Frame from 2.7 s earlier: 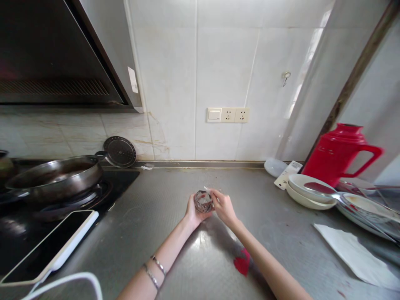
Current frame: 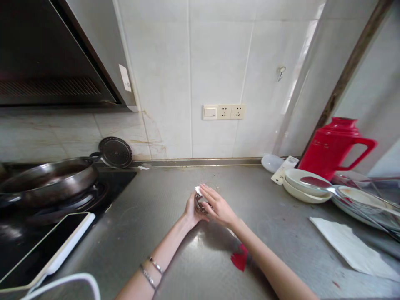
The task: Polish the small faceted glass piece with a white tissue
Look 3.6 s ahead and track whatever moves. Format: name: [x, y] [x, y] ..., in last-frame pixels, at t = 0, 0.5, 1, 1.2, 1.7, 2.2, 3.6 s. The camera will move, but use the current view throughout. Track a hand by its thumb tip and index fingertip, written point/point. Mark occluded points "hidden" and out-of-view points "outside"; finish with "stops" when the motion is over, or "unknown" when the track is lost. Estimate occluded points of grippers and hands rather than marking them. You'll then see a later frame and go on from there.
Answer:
small faceted glass piece: [201, 203] [198, 199] [195, 196] [194, 195] [196, 196] [204, 203] hidden
small folded white tissue: [199, 191] [194, 196] [193, 201] [196, 198] [197, 198] [210, 186] [206, 189]
right hand: [203, 204]/[198, 189] [197, 214]/[190, 197] [197, 213]/[189, 203] [199, 211]/[192, 204] [205, 202]/[200, 198] [215, 190]/[212, 187] [215, 192]/[209, 190]

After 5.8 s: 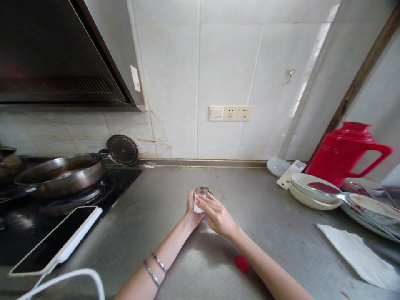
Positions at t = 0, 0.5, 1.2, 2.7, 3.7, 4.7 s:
small faceted glass piece: [202, 196] [209, 203] [199, 196] [200, 194] [203, 196] [210, 204]
small folded white tissue: [198, 204] [208, 194] [199, 203] [201, 203] [212, 191] [208, 194]
left hand: [197, 191]/[204, 192] [204, 191]/[215, 197] [195, 190]/[202, 190] [194, 189]/[202, 189] [197, 188]/[207, 188] [205, 190]/[216, 195]
right hand: [207, 210]/[194, 204] [217, 199]/[206, 193] [208, 208]/[196, 202] [210, 207]/[198, 200] [217, 196]/[209, 189] [217, 200]/[205, 193]

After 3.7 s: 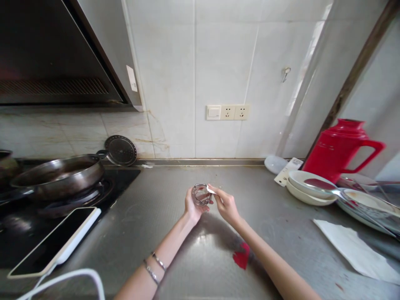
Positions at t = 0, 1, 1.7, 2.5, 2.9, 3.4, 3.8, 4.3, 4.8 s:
small faceted glass piece: [201, 194] [208, 202] [197, 192] [208, 201] [197, 190] [205, 197] [207, 200] [201, 195] [198, 193]
small folded white tissue: [211, 189] [206, 193] [204, 196] [207, 191] [206, 193] [203, 197] [205, 195] [207, 193] [196, 202]
left hand: [195, 187]/[205, 187] [203, 189]/[214, 193] [191, 186]/[199, 185] [201, 187]/[211, 190] [190, 185]/[199, 184] [198, 187]/[209, 190] [201, 187]/[212, 189] [195, 188]/[204, 187] [191, 188]/[198, 189]
right hand: [215, 195]/[207, 188] [215, 198]/[203, 191] [212, 202]/[201, 195] [217, 196]/[205, 189] [215, 199]/[203, 192] [210, 203]/[200, 195] [216, 198]/[204, 191] [218, 198]/[204, 191] [206, 207]/[193, 199]

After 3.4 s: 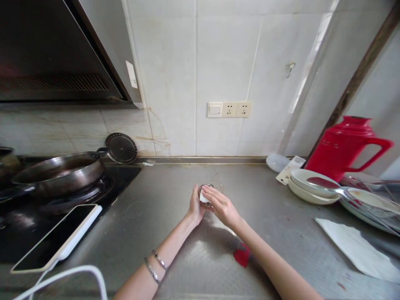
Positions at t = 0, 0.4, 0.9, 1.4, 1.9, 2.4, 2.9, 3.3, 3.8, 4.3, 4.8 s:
small faceted glass piece: [206, 195] [208, 198] [202, 193] [199, 191] [199, 191] [199, 189] [202, 188] [202, 186] [201, 186] [202, 187] [204, 192]
small folded white tissue: [204, 195] [206, 193] [208, 191] [197, 200] [220, 181] [209, 197] [215, 190] [218, 187] [216, 188] [222, 179] [208, 187]
left hand: [199, 185]/[210, 188] [202, 186]/[213, 187] [195, 186]/[205, 185] [191, 186]/[199, 187] [190, 182]/[200, 183] [193, 182]/[197, 182] [198, 183]/[201, 183] [201, 184]/[198, 180] [209, 191]/[201, 182] [210, 199]/[199, 178] [210, 204]/[206, 184]
right hand: [210, 201]/[201, 193] [216, 197]/[205, 189] [219, 196]/[204, 189] [207, 206]/[193, 197] [221, 184]/[216, 183] [210, 190]/[206, 195] [212, 189]/[205, 187] [218, 183]/[212, 183] [218, 185]/[209, 184] [222, 181]/[218, 179] [212, 195]/[205, 185]

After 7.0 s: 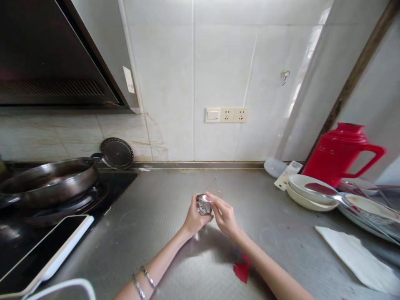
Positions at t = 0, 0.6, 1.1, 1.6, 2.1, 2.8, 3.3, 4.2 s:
small folded white tissue: [206, 198] [201, 201] [201, 201] [200, 204] [204, 201] [205, 199] [198, 206] [199, 207]
right hand: [212, 205]/[204, 199] [209, 208]/[200, 201] [209, 208]/[200, 201] [209, 210]/[200, 203] [211, 207]/[203, 200] [211, 206]/[203, 199] [207, 212]/[196, 206] [208, 215]/[197, 207]

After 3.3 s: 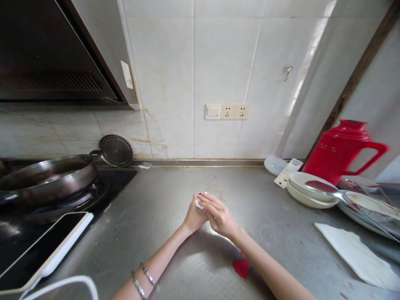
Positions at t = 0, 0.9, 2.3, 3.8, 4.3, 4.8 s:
small folded white tissue: [198, 203] [199, 204] [203, 197] [204, 187] [207, 192] [203, 197]
left hand: [216, 211]/[208, 198] [215, 211]/[207, 197] [214, 208]/[207, 198] [210, 201]/[209, 198] [213, 217]/[206, 190] [211, 212]/[202, 190]
right hand: [207, 210]/[196, 203] [208, 212]/[198, 204] [212, 204]/[203, 197] [204, 214]/[204, 186] [204, 207]/[203, 190] [206, 209]/[201, 195]

